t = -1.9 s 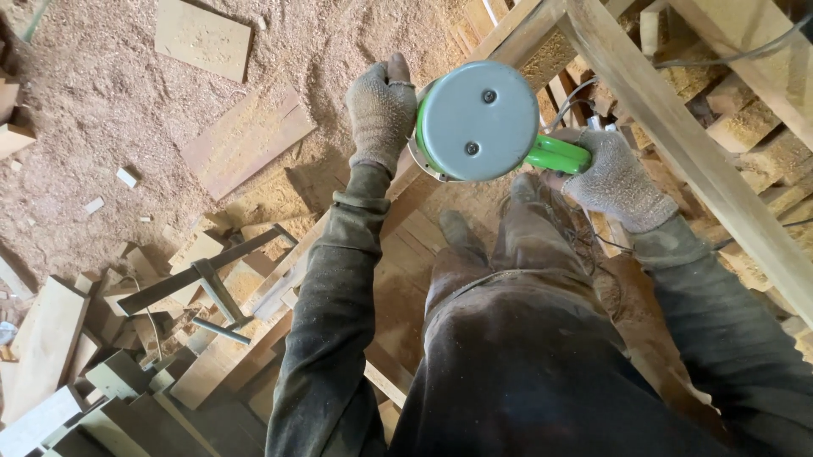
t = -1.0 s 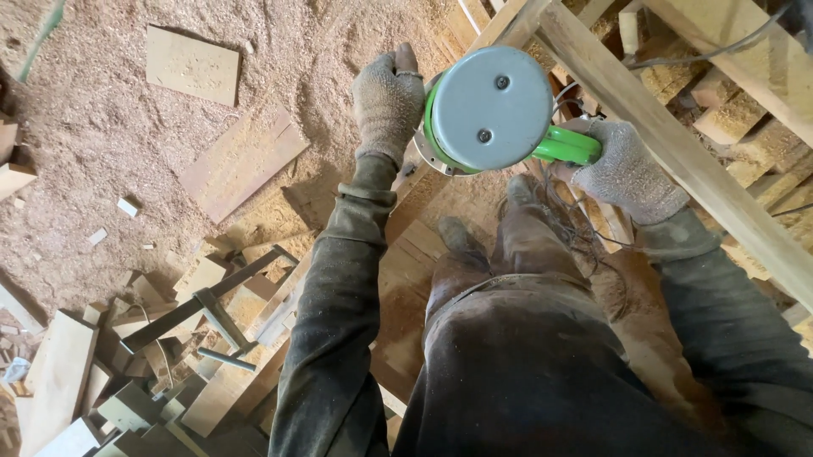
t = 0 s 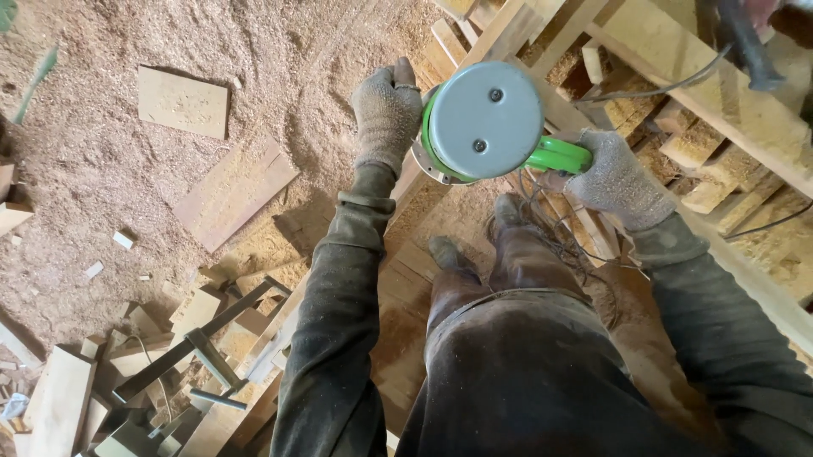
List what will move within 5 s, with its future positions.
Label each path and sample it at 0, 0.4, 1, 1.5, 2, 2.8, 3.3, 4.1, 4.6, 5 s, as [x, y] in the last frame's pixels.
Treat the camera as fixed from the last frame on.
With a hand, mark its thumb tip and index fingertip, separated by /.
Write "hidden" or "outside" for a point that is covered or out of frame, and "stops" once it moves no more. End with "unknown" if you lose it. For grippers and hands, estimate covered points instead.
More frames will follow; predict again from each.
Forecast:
green and grey electric wood router: [483, 123] [493, 105] [517, 79] [527, 65] [517, 65] [527, 64] [540, 69] [581, 91] [610, 114] [641, 136]
left hand: [405, 60]/[406, 96] [416, 41]/[419, 76] [440, 8]/[438, 48] outside/[456, 30] outside/[449, 16] outside/[455, 13] outside/[467, 39] [487, 26]/[490, 64] [513, 49]/[512, 81] [541, 68]/[540, 101]
right hand: [541, 178]/[548, 144] [561, 157]/[561, 126] [581, 137]/[585, 98] [583, 127]/[589, 111] [581, 132]/[589, 115] [585, 137]/[600, 113] [616, 137]/[611, 113] [645, 157]/[639, 135] [670, 176]/[667, 158] [692, 196]/[685, 174]

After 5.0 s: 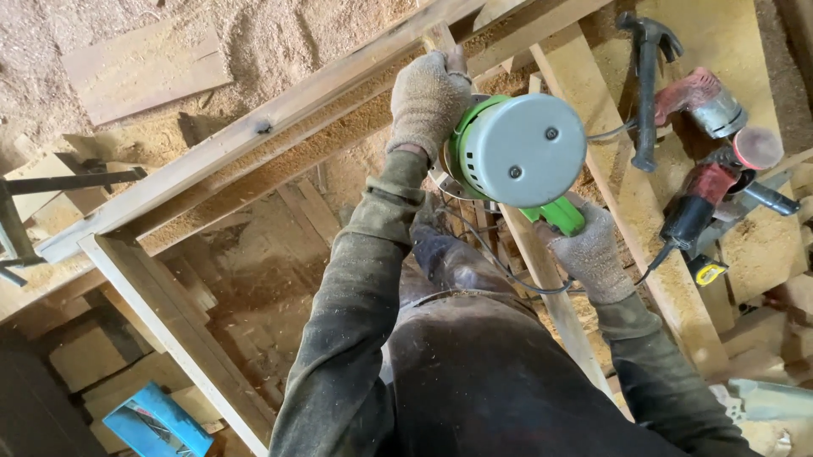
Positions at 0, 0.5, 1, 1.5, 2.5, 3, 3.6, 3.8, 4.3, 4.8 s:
green and grey electric wood router: [522, 154] [537, 191] [541, 217] [493, 125] [434, 36] [433, 36] [425, 72] [437, 105] [460, 156] [481, 183]
left hand: [460, 47]/[454, 84] [479, 85]/[471, 118] [499, 119]/[483, 144] [451, 25]/[443, 61] outside outside outside outside/[439, 20] [506, 68]/[475, 86] [549, 122]/[513, 121]
right hand: [541, 226]/[544, 205] [551, 255]/[557, 232] [553, 277]/[569, 260] [525, 203]/[532, 183] [466, 119]/[488, 104] [466, 114]/[480, 90] [444, 157]/[469, 142] [451, 191]/[473, 186] [453, 245]/[483, 230] [432, 260]/[470, 266]

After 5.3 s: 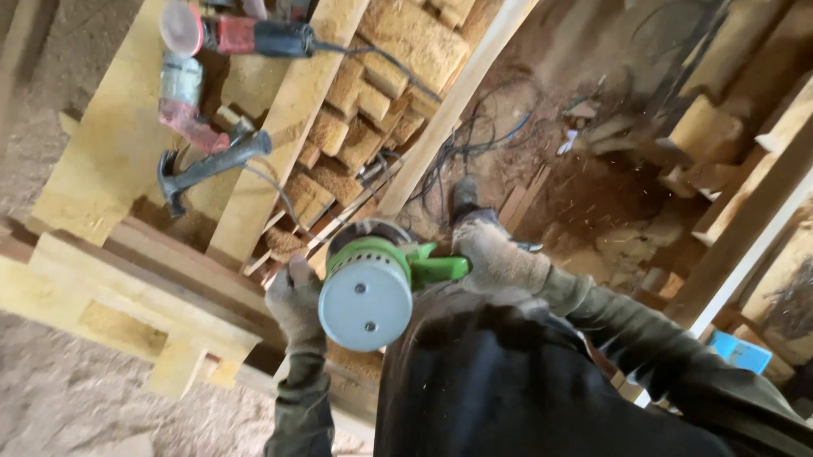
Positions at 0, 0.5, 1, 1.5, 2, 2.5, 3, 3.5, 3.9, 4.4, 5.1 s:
green and grey electric wood router: [368, 289] [381, 269] [403, 234] [409, 207] [419, 177] [436, 146] [455, 116] [465, 89] [475, 65] [494, 30] outside
left hand: [303, 262]/[312, 286] [311, 233]/[324, 255] [341, 190]/[346, 213] [348, 154]/[345, 169] [366, 121]/[364, 141] [383, 90]/[378, 106] [408, 57]/[398, 78] [418, 30]/[400, 44] [429, 5]/[414, 20] outside outside
right hand: [459, 282]/[430, 264] [460, 269]/[441, 243] [476, 258]/[466, 228] [485, 235]/[474, 206] [498, 216]/[488, 185] [514, 191]/[506, 162] [533, 167]/[525, 137] [547, 141]/[543, 114] [559, 122]/[550, 96] [576, 87]/[570, 63] [607, 32]/[603, 7]

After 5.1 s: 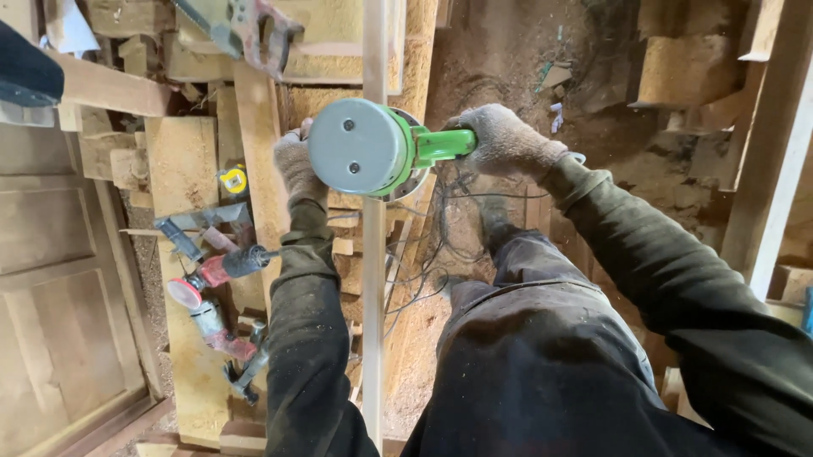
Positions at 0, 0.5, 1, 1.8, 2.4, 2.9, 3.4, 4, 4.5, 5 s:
green and grey electric wood router: [363, 149] [354, 113] [350, 73] [359, 10] outside outside outside outside outside outside
left hand: [311, 120]/[316, 133] [317, 84]/[327, 98] [336, 59]/[341, 77] [313, 16]/[313, 43] outside/[313, 1] outside outside outside outside outside
right hand: [457, 164]/[443, 141] [459, 116]/[438, 92] [461, 72]/[439, 50] [471, 6]/outside outside outside outside outside outside outside

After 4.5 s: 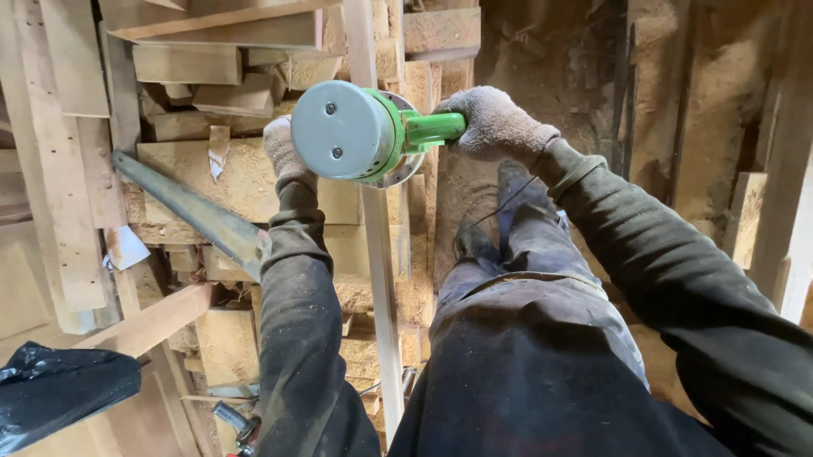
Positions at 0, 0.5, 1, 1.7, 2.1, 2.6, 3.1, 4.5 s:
green and grey electric wood router: [348, 133] [341, 105] [341, 93] [369, 307] [359, 221] [343, 95] [339, 74] outside
left hand: [311, 123]/[308, 137] [297, 99]/[304, 110] [292, 73]/[308, 92] [316, 265]/[329, 273] [308, 200]/[318, 208] [287, 80]/[301, 99] [283, 60]/[296, 79] outside
right hand: [458, 138]/[428, 127] [444, 108]/[426, 84] [447, 98]/[425, 75] [464, 290]/[445, 270] [452, 208]/[444, 190] [441, 81]/[426, 62] [440, 48]/[422, 29] outside

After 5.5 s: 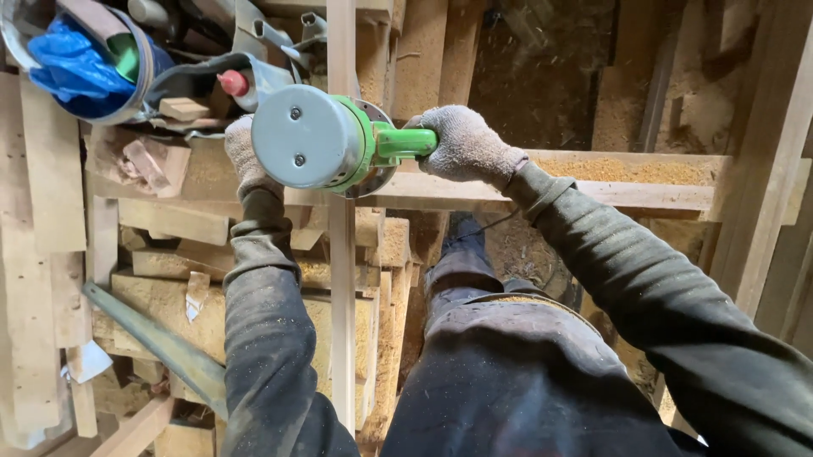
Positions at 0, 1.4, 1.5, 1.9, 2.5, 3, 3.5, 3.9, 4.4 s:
green and grey electric wood router: [313, 140] [315, 55] [314, 43] [307, 13] outside outside outside outside outside
left hand: [279, 123]/[277, 129] [269, 39]/[272, 41] [276, 35]/[278, 42] outside outside outside [334, 39]/[329, 67] outside/[317, 25] outside
right hand: [420, 166]/[405, 139] [419, 89]/[405, 57] [417, 81]/[405, 50] [412, 54]/[403, 27] [416, 18]/outside outside outside outside outside

